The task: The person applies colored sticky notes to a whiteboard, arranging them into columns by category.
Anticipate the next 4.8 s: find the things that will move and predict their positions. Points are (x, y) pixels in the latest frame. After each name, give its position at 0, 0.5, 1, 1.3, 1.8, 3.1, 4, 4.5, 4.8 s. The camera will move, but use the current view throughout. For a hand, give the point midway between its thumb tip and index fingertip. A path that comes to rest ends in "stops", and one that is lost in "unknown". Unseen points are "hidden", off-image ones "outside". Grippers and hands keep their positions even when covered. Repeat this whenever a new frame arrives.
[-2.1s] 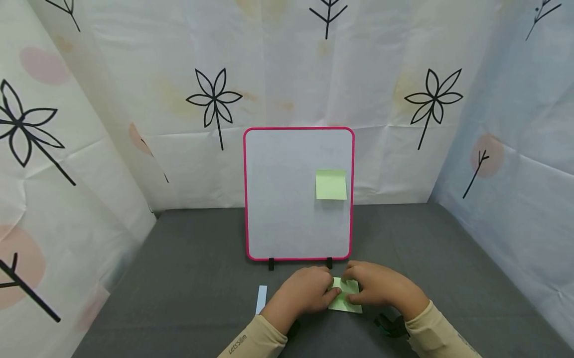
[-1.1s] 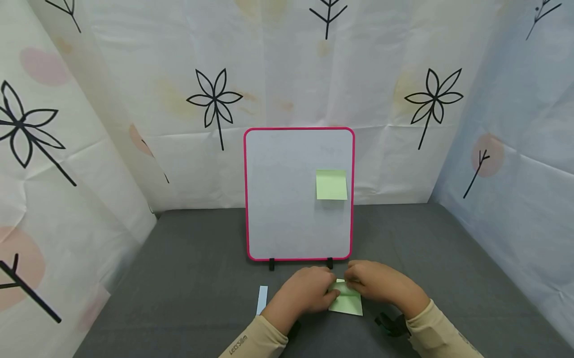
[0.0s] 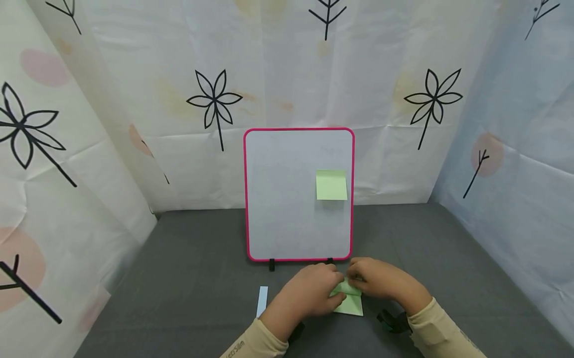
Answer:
light green square sticky note: (346, 289) (349, 290) (352, 285) (350, 284) (349, 282) (349, 279) stops
left hand: (337, 298) (346, 298) (341, 309) (339, 312) stops
right hand: (352, 288) (353, 285) (353, 285) (352, 286) (353, 285) (356, 282) (355, 279) stops

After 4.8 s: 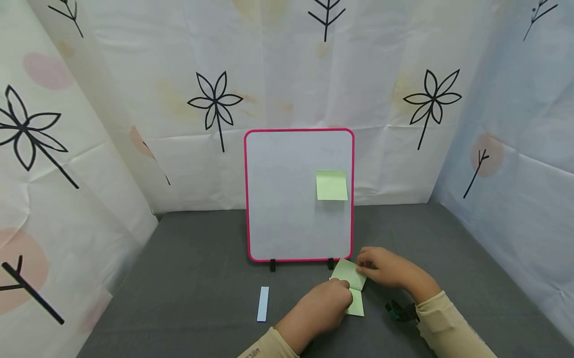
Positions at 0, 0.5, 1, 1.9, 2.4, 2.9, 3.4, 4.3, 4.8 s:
light green square sticky note: (350, 274) (350, 273) (352, 268) (352, 240) (349, 237) (336, 223) (332, 214) stops
left hand: (339, 313) (341, 311) (339, 312) (339, 313) (339, 312) (341, 314) (348, 309) (316, 242) (311, 237)
right hand: (356, 276) (359, 273) (363, 269) (364, 247) (363, 245) (352, 234) (347, 225) stops

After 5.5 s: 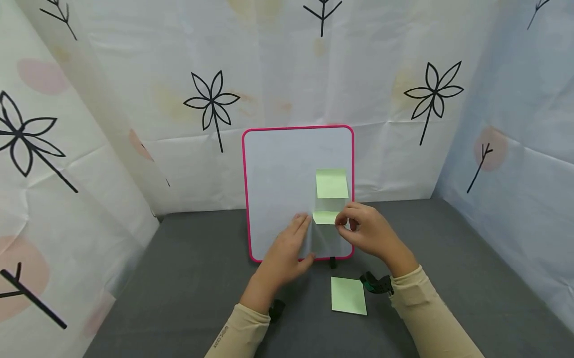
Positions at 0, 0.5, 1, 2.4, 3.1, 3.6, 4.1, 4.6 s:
left hand: (311, 237) (315, 236) (317, 236) (319, 234) (316, 229) (319, 233) (320, 240) (322, 243)

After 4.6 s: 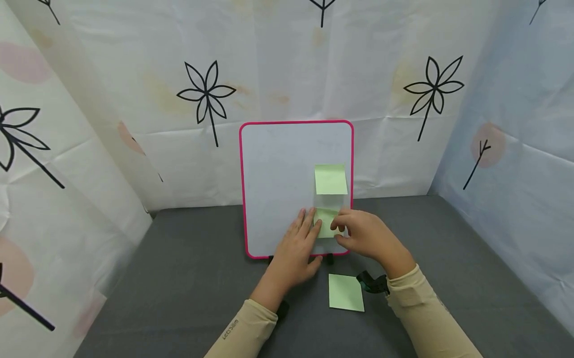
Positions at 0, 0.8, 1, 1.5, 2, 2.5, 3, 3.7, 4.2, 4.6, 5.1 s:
right hand: (336, 236) (327, 223) (326, 222) (327, 223) (333, 221) (340, 220) (345, 218) (334, 224) (325, 226) (332, 225) (343, 223)

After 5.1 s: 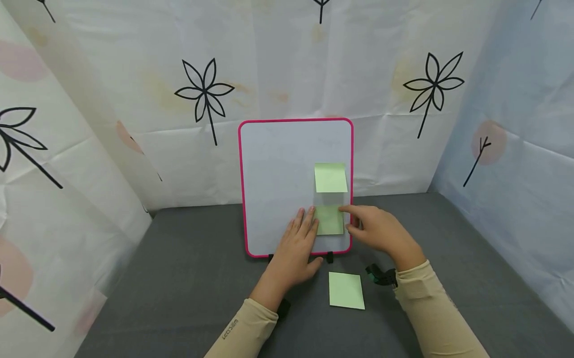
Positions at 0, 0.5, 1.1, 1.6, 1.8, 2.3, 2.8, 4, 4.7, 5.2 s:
right hand: (343, 221) (334, 225) (337, 222) (329, 226) (330, 226) (341, 222) (334, 227) (335, 224) (337, 224) (333, 228)

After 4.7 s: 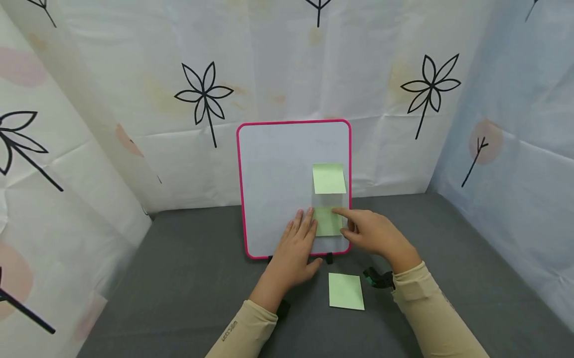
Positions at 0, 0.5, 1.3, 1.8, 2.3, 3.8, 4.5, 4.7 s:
left hand: (318, 242) (313, 233) (279, 251) (263, 273) (251, 287) (259, 311) stops
right hand: (336, 225) (332, 229) (316, 241) (293, 260) (268, 279) (260, 309) stops

